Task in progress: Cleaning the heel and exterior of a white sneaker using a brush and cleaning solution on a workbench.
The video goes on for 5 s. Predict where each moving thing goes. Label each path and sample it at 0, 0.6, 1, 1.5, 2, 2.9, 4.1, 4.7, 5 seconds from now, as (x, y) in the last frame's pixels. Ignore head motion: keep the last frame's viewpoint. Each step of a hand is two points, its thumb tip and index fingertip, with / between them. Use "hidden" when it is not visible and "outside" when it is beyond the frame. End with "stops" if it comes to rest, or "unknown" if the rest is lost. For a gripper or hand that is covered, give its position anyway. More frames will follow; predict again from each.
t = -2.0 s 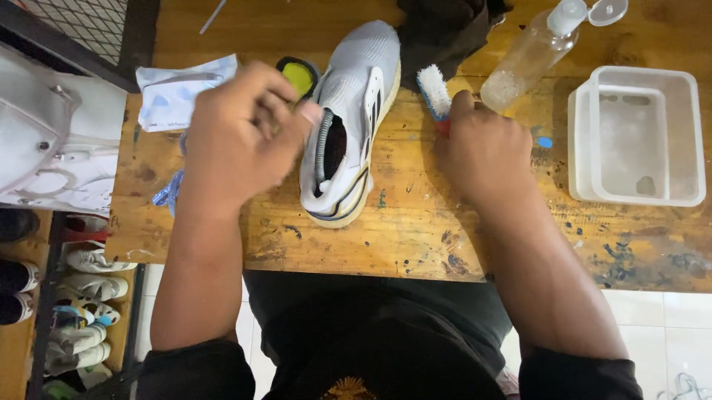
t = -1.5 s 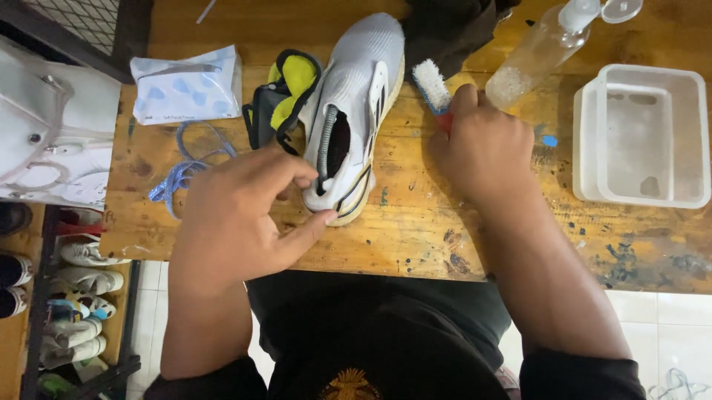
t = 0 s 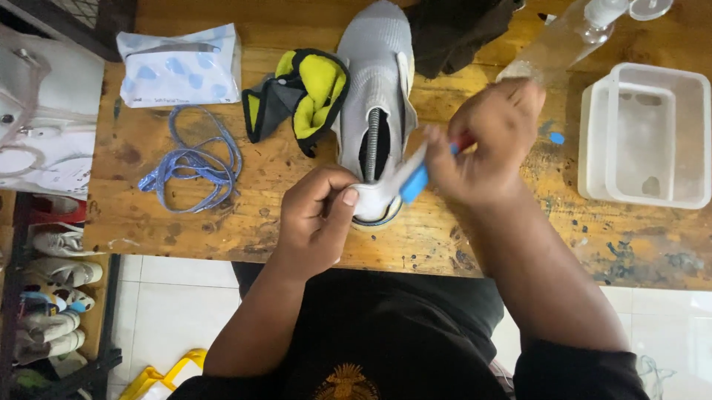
blue and red scrub brush: (423, 172) (412, 179) (396, 197) (397, 204) (364, 241) (391, 209) (574, 189) (709, 127) (649, 131)
white sneaker: (375, 113) (379, 114) (376, 116) (378, 120) (378, 122) (379, 122) (377, 126) (399, 129) (400, 130)
right hand: (425, 139)/(453, 152) (428, 133)/(429, 157) (420, 140)/(424, 161) (417, 157)/(417, 167) (399, 194)/(407, 201) (422, 165)/(428, 182) (676, 135)/(601, 136) outside (670, 159)/(671, 162)

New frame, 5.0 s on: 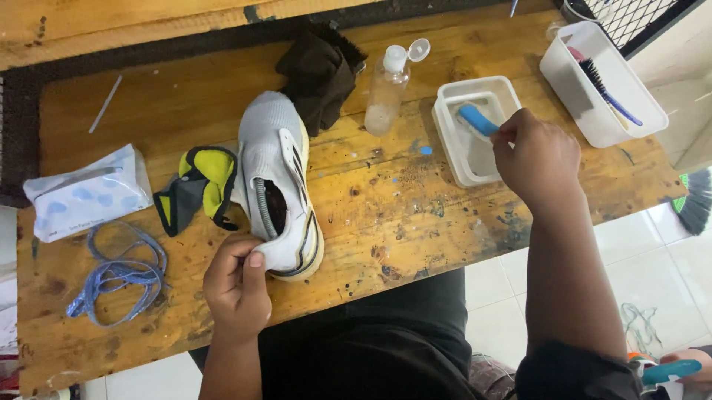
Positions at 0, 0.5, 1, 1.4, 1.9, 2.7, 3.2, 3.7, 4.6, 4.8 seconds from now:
blue and red scrub brush: (483, 123) (474, 126) (517, 102) (516, 112) (512, 103) (296, 224) (275, 288) (283, 256) (298, 243) (277, 287)
white sneaker: (279, 183) (276, 186) (274, 189) (268, 189) (258, 189) (251, 188) (255, 180) stops
right hand: (504, 138)/(508, 139) (494, 141)/(495, 145) (533, 126)/(529, 116) (534, 139)/(528, 129) (523, 134)/(527, 116) (289, 193)/(318, 196) (263, 244)/(292, 247) (288, 203)/(309, 210) (310, 209)/(333, 217) (281, 251)/(297, 257)

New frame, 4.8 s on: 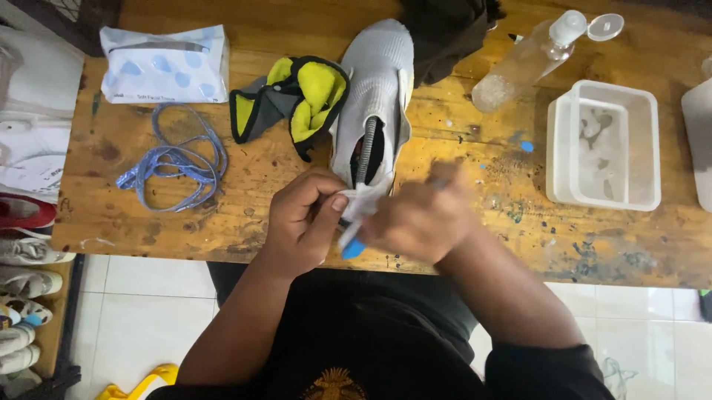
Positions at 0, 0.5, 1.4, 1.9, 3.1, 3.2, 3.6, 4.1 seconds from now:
blue and red scrub brush: (355, 240) (380, 203) (377, 219) (367, 214) (382, 201) (373, 208) (342, 236) (379, 204)
left hand: (337, 192)/(349, 204) (338, 191)/(351, 200) (338, 192)/(349, 200) (338, 192)/(350, 201) (342, 200)/(349, 215) (341, 199)/(348, 215) (342, 197)/(343, 219) (343, 197)/(344, 219)
right hand: (373, 205)/(383, 216) (416, 166)/(424, 184) (406, 168)/(409, 186) (396, 160)/(409, 177) (404, 158)/(415, 175) (398, 161)/(412, 174) (361, 188)/(392, 202) (378, 179)/(396, 195)

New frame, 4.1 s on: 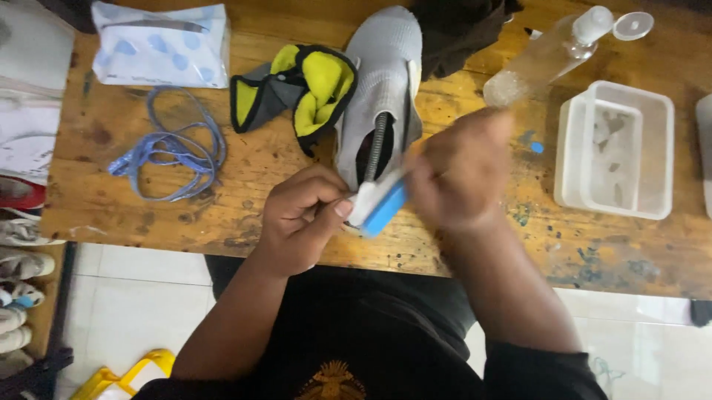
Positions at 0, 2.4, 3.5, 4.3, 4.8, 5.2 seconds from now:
blue and red scrub brush: (384, 203) (355, 234) (375, 226) (385, 204) (350, 240) (353, 239)
left hand: (347, 195)/(347, 217) (348, 197)/(346, 207) (348, 192)/(356, 203) stops
right hand: (384, 177)/(402, 195) (377, 221)/(383, 215) (401, 185)/(411, 203) (402, 184)/(414, 196) (398, 201)/(391, 209) (391, 189)/(404, 202)

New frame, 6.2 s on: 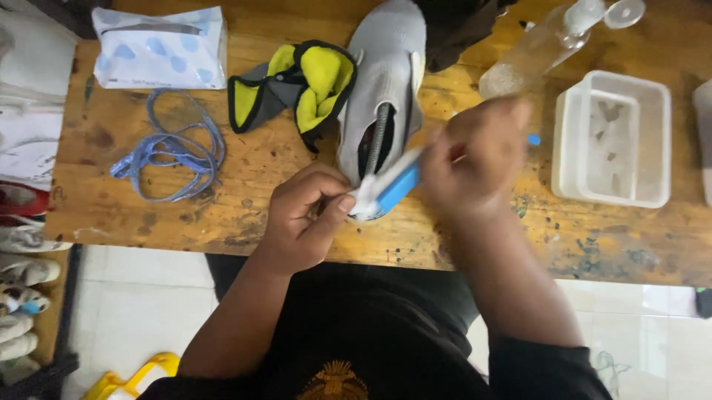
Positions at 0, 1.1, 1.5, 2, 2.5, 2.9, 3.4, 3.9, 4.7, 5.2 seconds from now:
blue and red scrub brush: (399, 182) (392, 197) (378, 213) (346, 243) (397, 193) (400, 190) (375, 216) (359, 228) (376, 220) (425, 173)
left hand: (347, 192)/(354, 204) (351, 203)/(365, 196) (350, 199)/(367, 189) stops
right hand: (431, 137)/(440, 159) (425, 151)/(434, 167) (410, 167)/(421, 178) (372, 197)/(389, 204) (426, 152)/(438, 168) (432, 152)/(443, 171) (417, 174)/(425, 188) (385, 195)/(399, 207) (403, 180)/(418, 196) (456, 146)/(465, 164)

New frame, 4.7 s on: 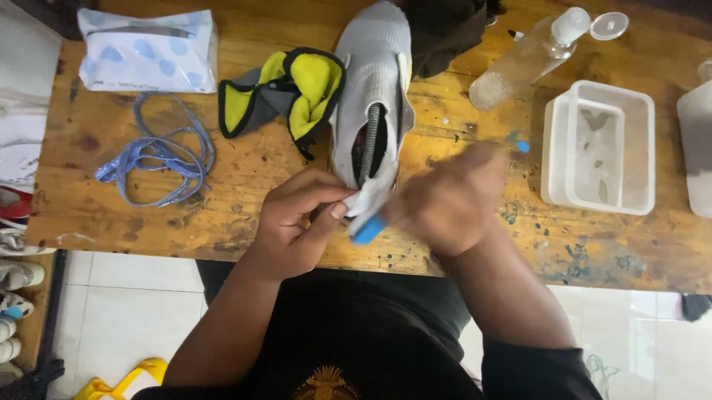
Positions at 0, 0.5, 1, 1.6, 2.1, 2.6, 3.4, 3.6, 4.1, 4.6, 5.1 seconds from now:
blue and red scrub brush: (369, 224) (419, 177) (378, 211) (378, 212) (404, 186) (377, 206) (384, 205) (370, 215) (412, 188) (387, 204) (352, 231)
left hand: (340, 199)/(361, 194) (342, 200)/(359, 194) (339, 198)/(357, 192) (341, 200)/(359, 192) (344, 202)/(362, 194) (344, 201)/(361, 197) (347, 204)/(364, 195) (349, 205)/(364, 194) (353, 208)/(370, 197) (349, 206)/(367, 195) (342, 203)/(360, 190)
right hand: (397, 184)/(412, 200) (450, 151)/(459, 169) (418, 170)/(425, 186) (412, 171)/(421, 177) (438, 142)/(442, 162) (416, 159)/(420, 173) (427, 162)/(435, 179) (410, 175)/(424, 185) (449, 148)/(454, 170) (432, 162)/(439, 181) (395, 186)/(412, 201)

